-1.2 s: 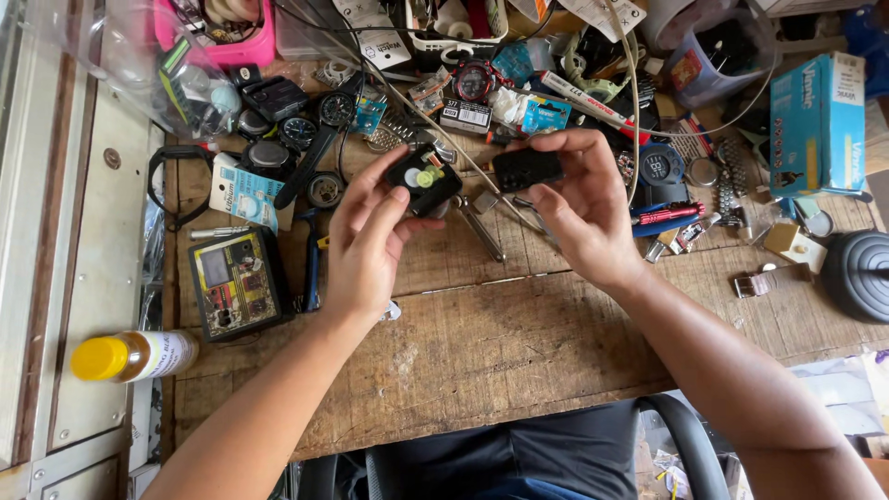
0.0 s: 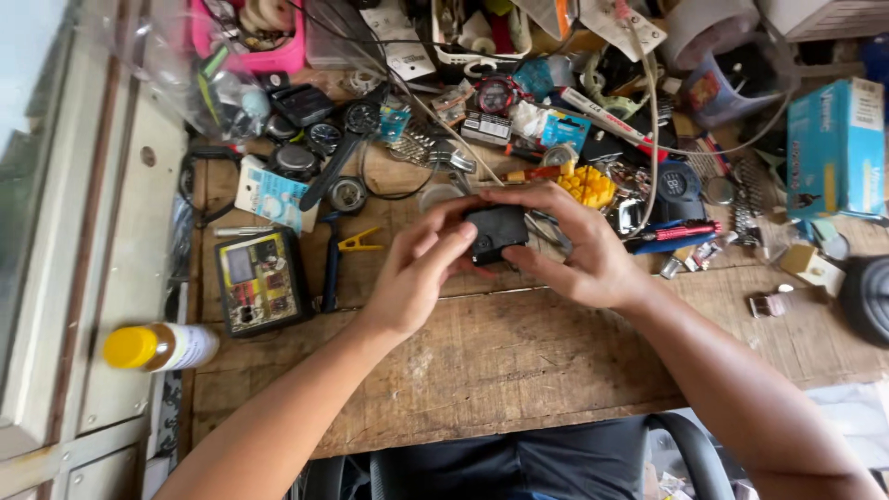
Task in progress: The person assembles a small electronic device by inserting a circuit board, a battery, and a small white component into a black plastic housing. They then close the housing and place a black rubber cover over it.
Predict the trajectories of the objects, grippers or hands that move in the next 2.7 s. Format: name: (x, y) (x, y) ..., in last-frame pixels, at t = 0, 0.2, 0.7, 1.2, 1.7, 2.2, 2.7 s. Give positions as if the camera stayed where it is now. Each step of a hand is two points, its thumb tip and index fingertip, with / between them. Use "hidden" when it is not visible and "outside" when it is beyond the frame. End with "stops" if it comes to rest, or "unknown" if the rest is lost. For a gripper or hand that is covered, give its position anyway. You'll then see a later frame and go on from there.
left hand: (471, 228)/(485, 198) (484, 236)/(487, 198) (484, 234)/(485, 194) (489, 234)/(495, 198) stops

